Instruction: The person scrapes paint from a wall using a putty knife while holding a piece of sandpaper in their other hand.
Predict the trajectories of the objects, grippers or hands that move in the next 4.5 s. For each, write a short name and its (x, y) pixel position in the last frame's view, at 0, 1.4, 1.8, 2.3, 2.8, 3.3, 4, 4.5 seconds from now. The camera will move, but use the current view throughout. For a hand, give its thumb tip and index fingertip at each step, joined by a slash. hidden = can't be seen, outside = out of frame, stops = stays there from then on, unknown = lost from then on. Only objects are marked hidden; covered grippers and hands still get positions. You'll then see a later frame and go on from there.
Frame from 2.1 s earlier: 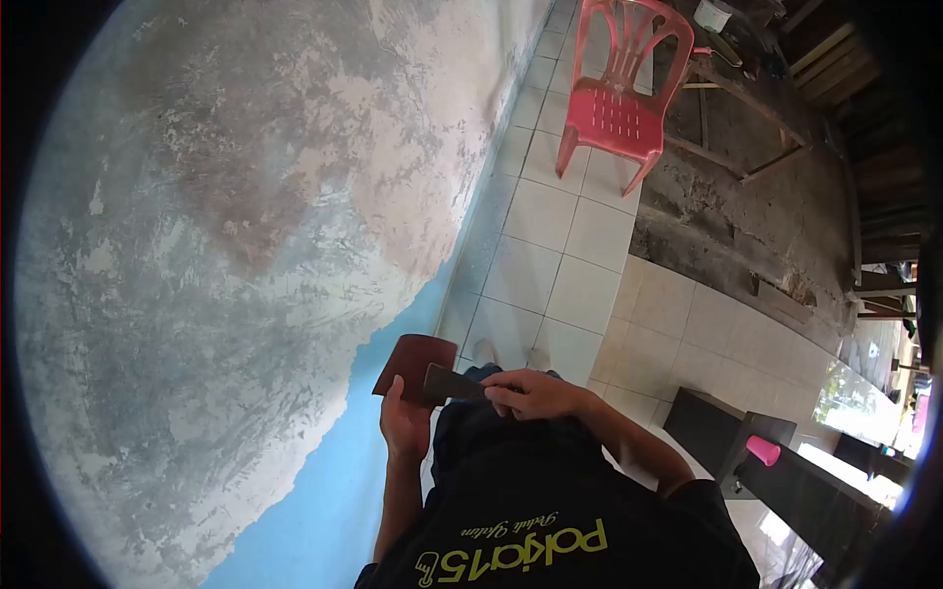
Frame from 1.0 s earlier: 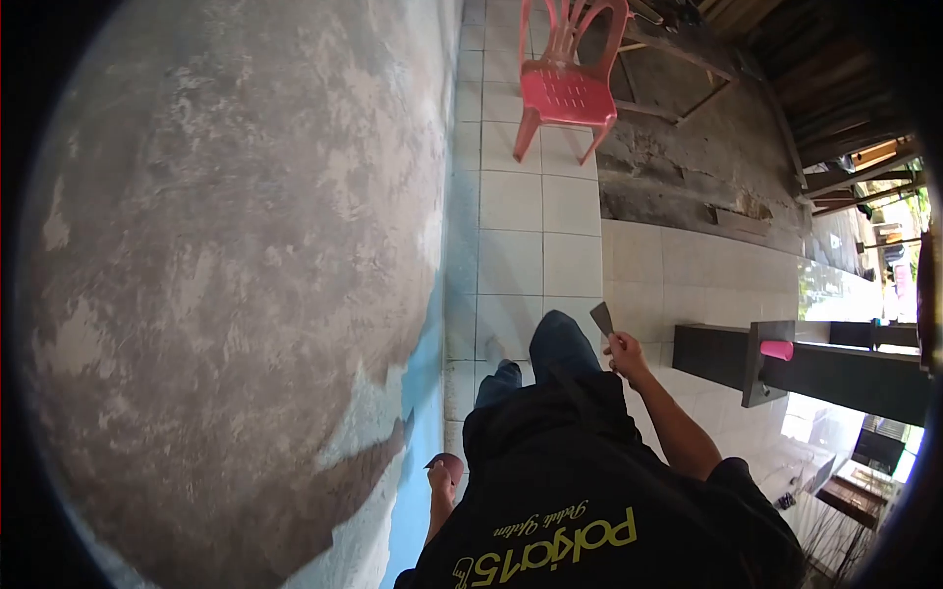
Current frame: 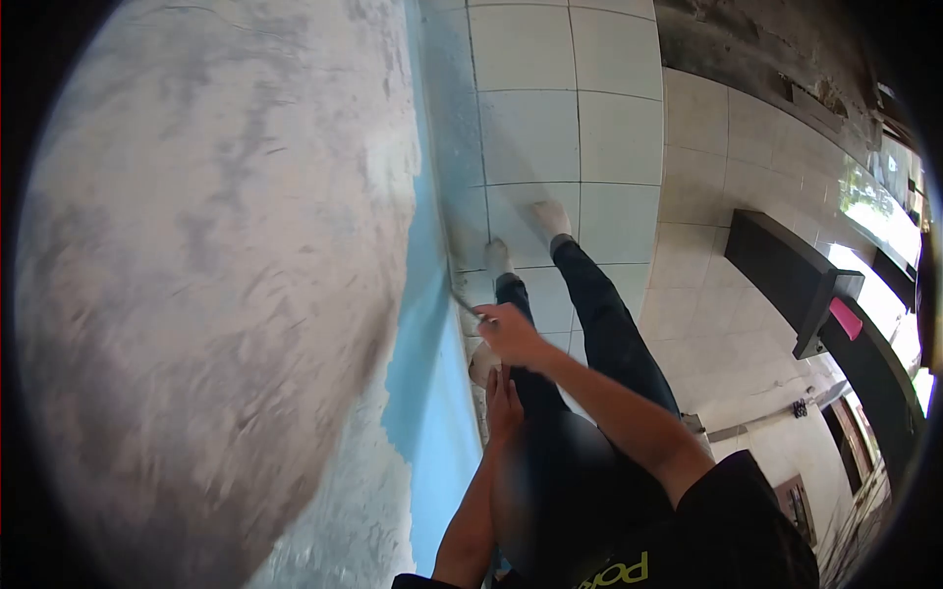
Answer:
metal putty knife: (470, 308) (418, 278) (421, 263) (418, 268) (420, 273) (419, 259) (421, 267) (421, 276)
reddish-brown sandpaper sheet: (486, 365) (501, 328) (504, 326) (502, 326) (499, 328) (496, 322) (504, 327) (505, 328)
left hand: (511, 384)/(502, 369) (514, 353)/(509, 332) (517, 348)/(513, 329) (514, 347)/(511, 330) (511, 350)/(506, 331) (507, 346)/(506, 328) (513, 349)/(511, 334) (515, 351)/(512, 332)
right hand: (482, 327)/(477, 306) (422, 291)/(421, 282) (426, 273)/(423, 266) (424, 279)/(424, 272) (425, 283)/(424, 276) (424, 268)/(424, 263) (424, 278)/(425, 273) (427, 288)/(427, 283)

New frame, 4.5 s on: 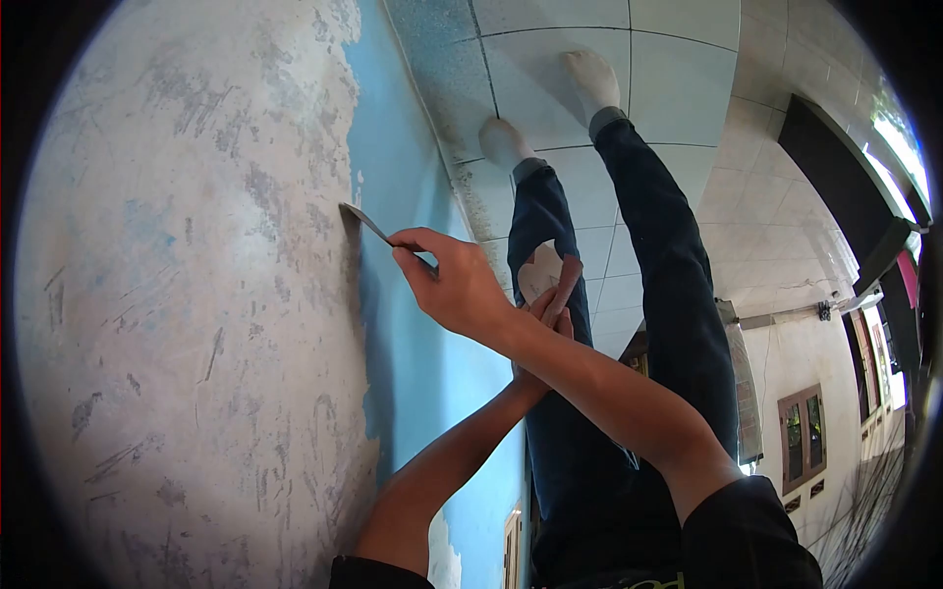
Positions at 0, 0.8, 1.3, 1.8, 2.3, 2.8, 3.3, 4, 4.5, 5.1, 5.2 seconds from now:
metal putty knife: (382, 234) (376, 221) (378, 217) (380, 197) (379, 215) (376, 185) (374, 211) (375, 194) (369, 151) (368, 146) (369, 142)
left hand: (567, 314)/(559, 282) (566, 306)/(558, 287) (565, 309)/(555, 285) (568, 316)/(557, 283) (568, 314)/(555, 289) (566, 317)/(555, 294) (564, 310)/(554, 288) (579, 333)/(554, 289) (578, 342)/(545, 296) stops
right hand: (399, 256)/(397, 242) (396, 241)/(390, 234) (394, 234)/(389, 224) (392, 212)/(389, 204) (397, 230)/(392, 221) (390, 202)/(388, 193) (389, 232)/(388, 222) (393, 211)/(390, 208) (382, 179)/(380, 175) (381, 165)/(381, 161) (381, 160)/(382, 157)

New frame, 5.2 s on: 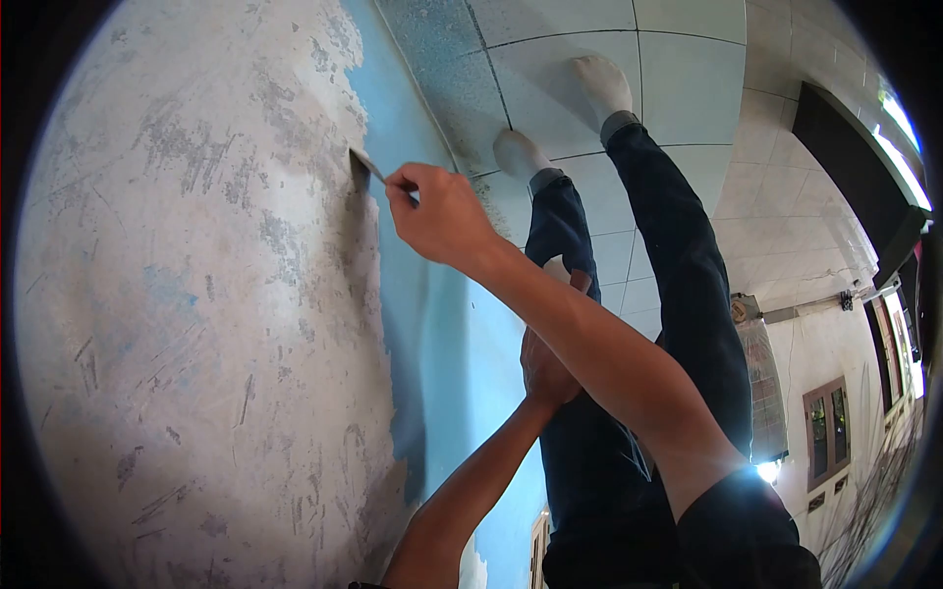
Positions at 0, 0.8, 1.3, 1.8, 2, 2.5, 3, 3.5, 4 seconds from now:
metal putty knife: (380, 175) (388, 172) (392, 152) (394, 154) (397, 163) (394, 141) (393, 135) (392, 119) (388, 131)
reddish-brown sandpaper sheet: (564, 275) (541, 311) (530, 311) (531, 307) (531, 311) (540, 302) (539, 300) (543, 291) (541, 292)
left hand: (601, 357)/(571, 313) (579, 337)/(571, 319) (579, 340)/(569, 318) (576, 338)/(566, 316) (580, 338)/(568, 316) (569, 333)/(564, 316) (564, 327)/(556, 305) stops
right hand: (394, 194)/(394, 189) (402, 183)/(400, 177) (403, 168)/(403, 166) (405, 171)/(405, 171) (409, 176)/(408, 174) (405, 155)/(404, 153) (408, 148)/(404, 145) (405, 134)/(403, 133) (399, 138)/(396, 132)

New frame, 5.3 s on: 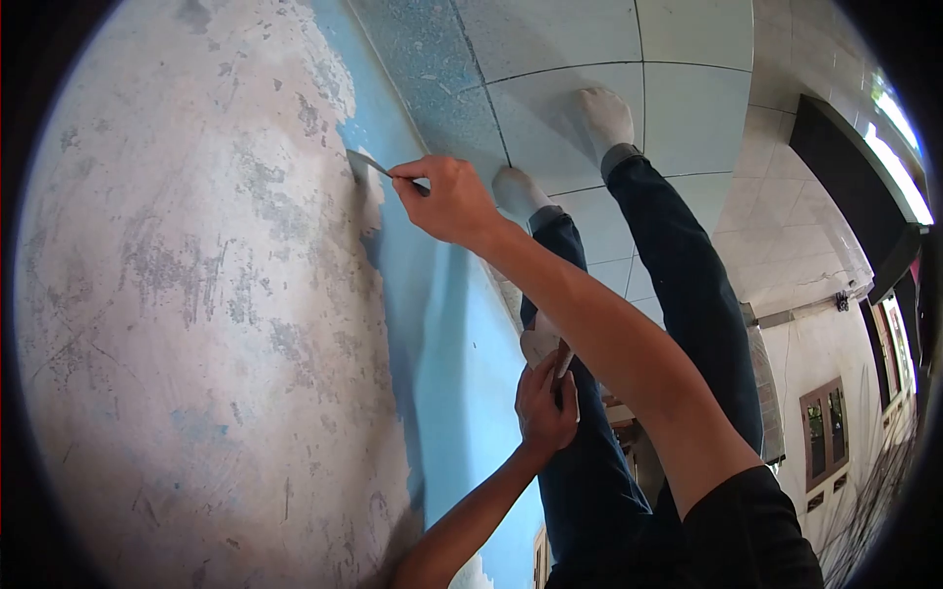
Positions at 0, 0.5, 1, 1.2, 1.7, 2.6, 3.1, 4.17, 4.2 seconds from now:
metal putty knife: (385, 171) (376, 181) (360, 134) (367, 173) (368, 138) (384, 278) (399, 311) (407, 303) (409, 300)
left hand: (566, 379)/(556, 357) (567, 376)/(558, 354) (568, 377)/(560, 356) (566, 375)/(557, 353) (568, 377)/(560, 355) (577, 382)/(562, 354) (576, 384)/(566, 353) (581, 394)/(564, 366) (579, 396)/(563, 369)
right hand: (399, 188)/(395, 180) (391, 192)/(383, 184) (370, 145)/(370, 144) (384, 182)/(379, 179) (380, 152)/(377, 152) (394, 316)/(389, 280) (407, 349)/(415, 321) (426, 324)/(426, 313) (428, 318)/(427, 309)

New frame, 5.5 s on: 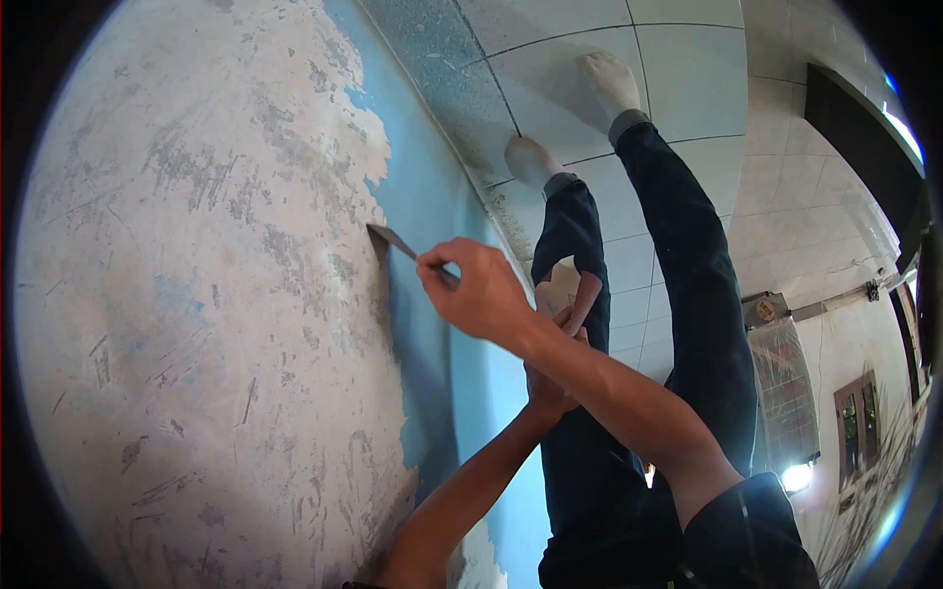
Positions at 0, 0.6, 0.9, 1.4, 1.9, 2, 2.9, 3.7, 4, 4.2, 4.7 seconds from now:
metal putty knife: (411, 253) (410, 234) (407, 227) (408, 229) (406, 224) (409, 237) (405, 230) (406, 225) (401, 219) (399, 224) (394, 196)
left hand: (592, 335)/(575, 312) (596, 360)/(577, 327) (594, 362)/(575, 330) (596, 362)/(576, 327) (593, 364)/(575, 326) (593, 363)/(576, 327) (594, 359)/(576, 327) stops
right hand: (428, 266)/(425, 263) (428, 244)/(426, 241) (423, 240)/(425, 235) (424, 248)/(425, 243) (420, 241)/(422, 236) (422, 248)/(423, 243) (426, 245)/(422, 240) (423, 242)/(420, 235) (419, 240)/(416, 234) (417, 243)/(414, 237) (405, 217)/(408, 213)

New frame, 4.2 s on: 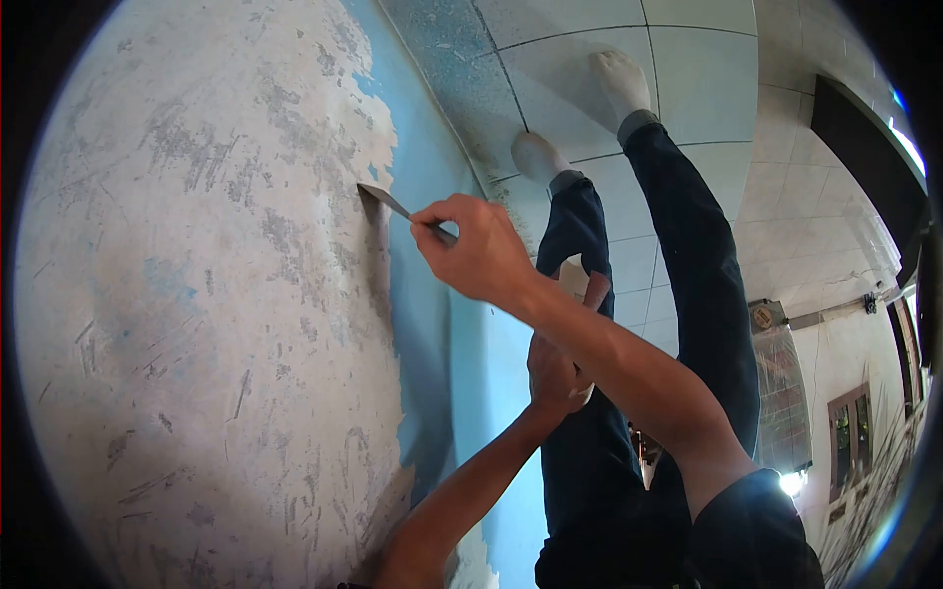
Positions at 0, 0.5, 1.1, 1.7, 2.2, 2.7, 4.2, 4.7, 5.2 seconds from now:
metal putty knife: (405, 214) (400, 185) (406, 195) (406, 197) (403, 201) (404, 189) (411, 169) (413, 132) (415, 140)
reddish-brown sandpaper sheet: (582, 283) (581, 279) (580, 278) (581, 277) (580, 278) (580, 276) (578, 266) (545, 293) (551, 285)
left hand: (601, 358)/(583, 330) (599, 354)/(585, 327) (596, 355)/(584, 327) (598, 353)/(584, 324) (596, 352)/(583, 322) (597, 353)/(583, 324) (591, 341)/(582, 311) (579, 330)/(575, 307) (574, 320)/(564, 294)
right hand: (423, 233)/(419, 228) (412, 206)/(414, 202) (421, 215)/(421, 210) (424, 215)/(422, 211) (416, 212)/(416, 208) (420, 204)/(419, 201) (423, 177)/(424, 176) (426, 147)/(427, 147) (427, 145)/(428, 145)

